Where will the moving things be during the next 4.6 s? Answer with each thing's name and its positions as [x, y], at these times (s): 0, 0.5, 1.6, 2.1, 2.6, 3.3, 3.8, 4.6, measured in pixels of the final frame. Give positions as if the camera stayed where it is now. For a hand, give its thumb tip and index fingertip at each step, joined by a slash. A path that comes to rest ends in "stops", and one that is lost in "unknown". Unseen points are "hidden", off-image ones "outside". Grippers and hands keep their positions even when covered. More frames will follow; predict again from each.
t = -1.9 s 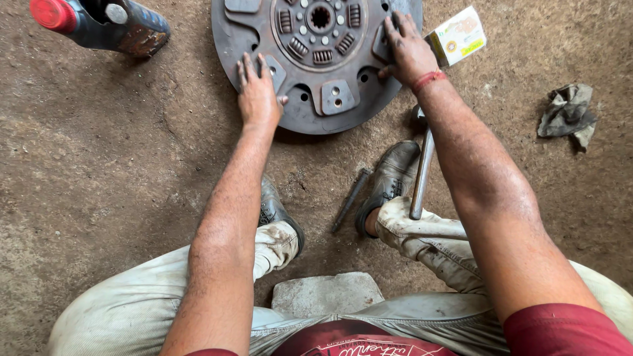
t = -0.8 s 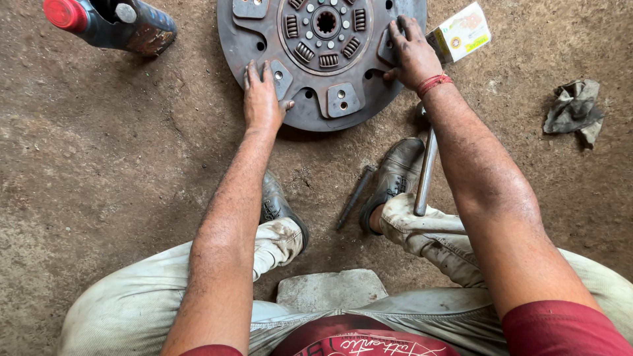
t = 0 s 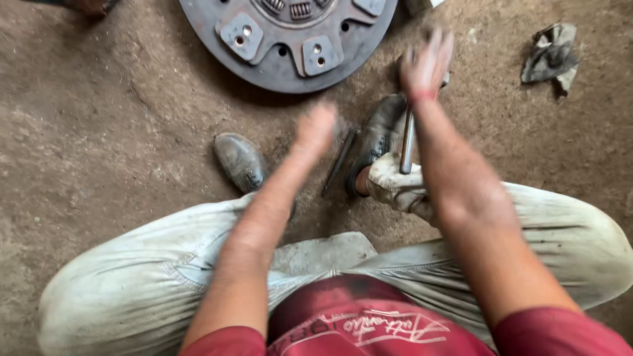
steel hammer: [409, 124] [415, 95] outside outside outside [563, 58] [428, 64] [372, 65]
steel chisel punch: [338, 162] [347, 125] [336, 27] [343, 22] [333, 31] [330, 33] [325, 33] [322, 29]
left hand: [327, 115]/[328, 112] [353, 116]/[347, 115] [324, 33]/[345, 6] [329, 41]/[356, 11] [340, 24]/[348, 19] [328, 43]/[342, 26] [325, 41]/[340, 22] [318, 31]/[338, 18]
right hand: [400, 44]/[426, 20] [399, 99]/[405, 104] [509, 161]/[513, 140] [606, 157]/[590, 164] [582, 174]/[574, 177] [443, 149]/[438, 146] [398, 137]/[396, 135] [382, 131]/[382, 129]

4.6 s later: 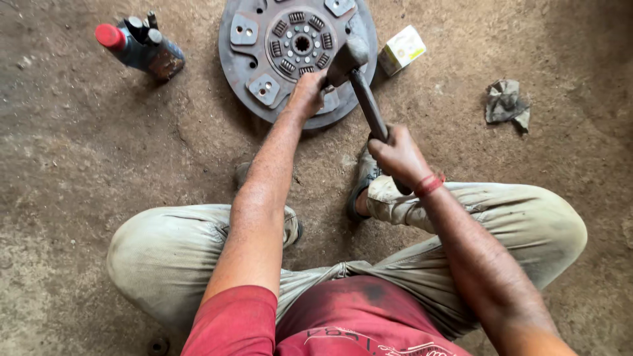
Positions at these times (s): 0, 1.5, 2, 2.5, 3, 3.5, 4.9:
steel hammer: [364, 94] [390, 138] stops
steel chisel punch: [327, 81] [330, 99] [332, 166] [336, 203] stops
gray clutch friction pad: [329, 102] [329, 102] [349, 120] [345, 131] [411, 95] [413, 85] [413, 85]
left hand: [324, 87]/[338, 78] [337, 101]/[335, 100] [324, 175]/[323, 170] [328, 173]/[328, 171] [320, 151]/[319, 148] [248, 76]/[247, 43] [283, 93]/[248, 50]
right hand: [377, 149]/[377, 149] [383, 151]/[390, 151] [347, 138]/[351, 112] [335, 132]/[341, 123] [388, 98]/[385, 106] [302, 116]/[339, 82] [345, 80]/[345, 32]

